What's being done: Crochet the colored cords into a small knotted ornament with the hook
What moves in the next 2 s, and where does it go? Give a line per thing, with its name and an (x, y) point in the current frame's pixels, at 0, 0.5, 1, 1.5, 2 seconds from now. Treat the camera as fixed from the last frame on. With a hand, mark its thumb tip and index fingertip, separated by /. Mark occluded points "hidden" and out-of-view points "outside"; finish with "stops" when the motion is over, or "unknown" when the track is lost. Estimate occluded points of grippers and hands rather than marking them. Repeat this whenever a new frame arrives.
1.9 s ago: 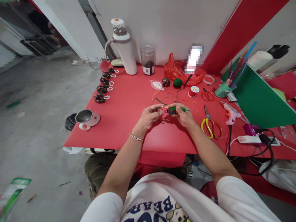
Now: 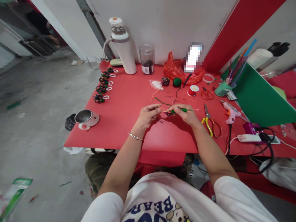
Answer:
green-handled crochet hook: (182, 110) (172, 115) (172, 116) (174, 117) (180, 112)
right hand: (173, 108)/(169, 110) (165, 115)/(161, 111) (165, 116)/(160, 112) (166, 117)/(161, 111) (171, 112)/(166, 111)

